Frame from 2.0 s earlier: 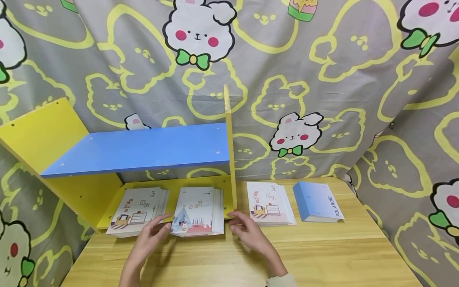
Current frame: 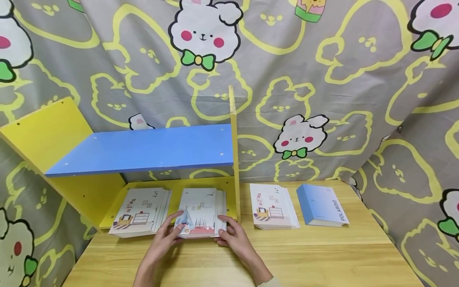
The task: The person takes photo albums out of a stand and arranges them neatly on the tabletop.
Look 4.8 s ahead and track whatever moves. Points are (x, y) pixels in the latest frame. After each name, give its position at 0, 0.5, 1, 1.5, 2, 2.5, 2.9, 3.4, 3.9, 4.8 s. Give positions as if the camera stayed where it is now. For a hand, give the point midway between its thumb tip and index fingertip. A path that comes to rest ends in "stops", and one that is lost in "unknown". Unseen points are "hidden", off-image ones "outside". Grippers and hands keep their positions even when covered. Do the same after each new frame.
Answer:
white photo album with blue tent illustration: (202, 213) (202, 214) (202, 215) (200, 216) (200, 220) (197, 222) (197, 224) (200, 227) (201, 227) (203, 232)
left hand: (182, 220) (182, 221) (183, 224) (183, 224) (181, 229) (179, 232) (178, 233) (182, 235) (183, 237) (184, 242)
right hand: (219, 225) (220, 227) (221, 230) (220, 232) (218, 234) (218, 227) (218, 230) (220, 232) (223, 234) (225, 238)

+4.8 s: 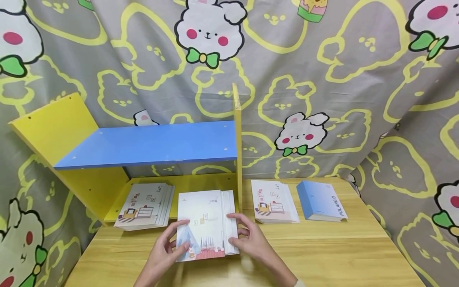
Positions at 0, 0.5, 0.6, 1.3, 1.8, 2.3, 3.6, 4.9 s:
white photo album with blue tent illustration: (207, 225) (208, 227) (209, 227) (216, 228) (224, 229) (235, 228) (255, 228) (275, 228)
left hand: (188, 235) (189, 238) (190, 238) (196, 240) (205, 240) (214, 238) (236, 238) (256, 238)
right hand: (228, 231) (231, 233) (231, 233) (239, 235) (248, 236) (258, 235) (278, 236) (298, 237)

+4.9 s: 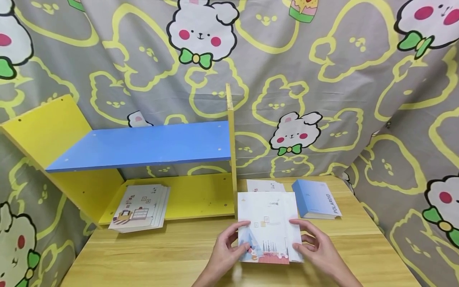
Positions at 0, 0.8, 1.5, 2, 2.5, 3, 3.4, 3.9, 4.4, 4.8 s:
white photo album with blue tent illustration: (269, 227) (282, 229) (295, 230) (304, 232) (311, 233) (321, 237) (329, 238) (335, 241) (340, 243) (342, 244)
left hand: (251, 237) (265, 239) (277, 240) (285, 241) (293, 242) (302, 246) (309, 250) (316, 253) (320, 254) (323, 257)
right hand: (292, 235) (307, 237) (322, 239) (330, 240) (337, 241) (349, 246) (358, 247) (364, 249) (370, 250) (372, 252)

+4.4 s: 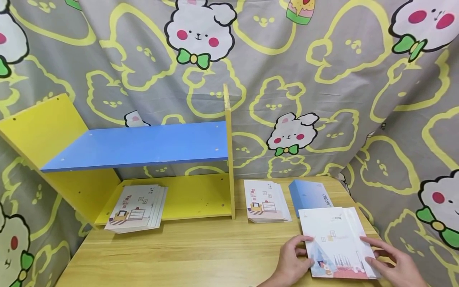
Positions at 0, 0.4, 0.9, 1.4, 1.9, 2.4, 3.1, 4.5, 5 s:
left hand: (316, 254) (319, 256) (321, 257) (322, 258) (321, 257) (322, 257) (315, 255) (278, 239) (265, 233)
right hand: (365, 249) (367, 251) (368, 254) (368, 257) (366, 260) (366, 264) (359, 247) (325, 222) (313, 215)

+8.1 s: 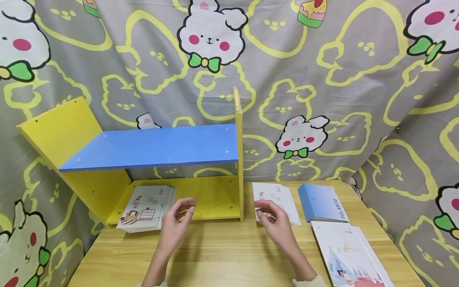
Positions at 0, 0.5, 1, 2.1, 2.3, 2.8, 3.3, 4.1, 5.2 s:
left hand: (194, 206) (179, 205) (167, 205) (137, 205) (131, 206) (125, 210) (122, 215) (122, 219) (129, 219)
right hand: (257, 210) (246, 210) (235, 211) (213, 211) (208, 211) (199, 212) (189, 216) (178, 221) (167, 221)

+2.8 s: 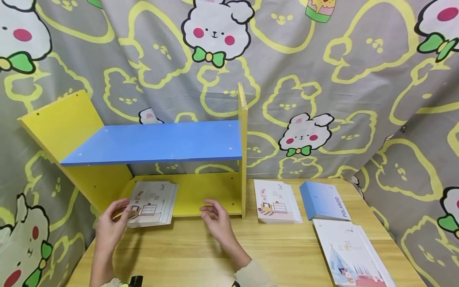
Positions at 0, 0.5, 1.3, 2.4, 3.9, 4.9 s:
left hand: (127, 205) (125, 210) (124, 214) (131, 215) (130, 215) (136, 215)
right hand: (201, 209) (191, 213) (180, 217) (169, 217) (162, 219) (168, 220)

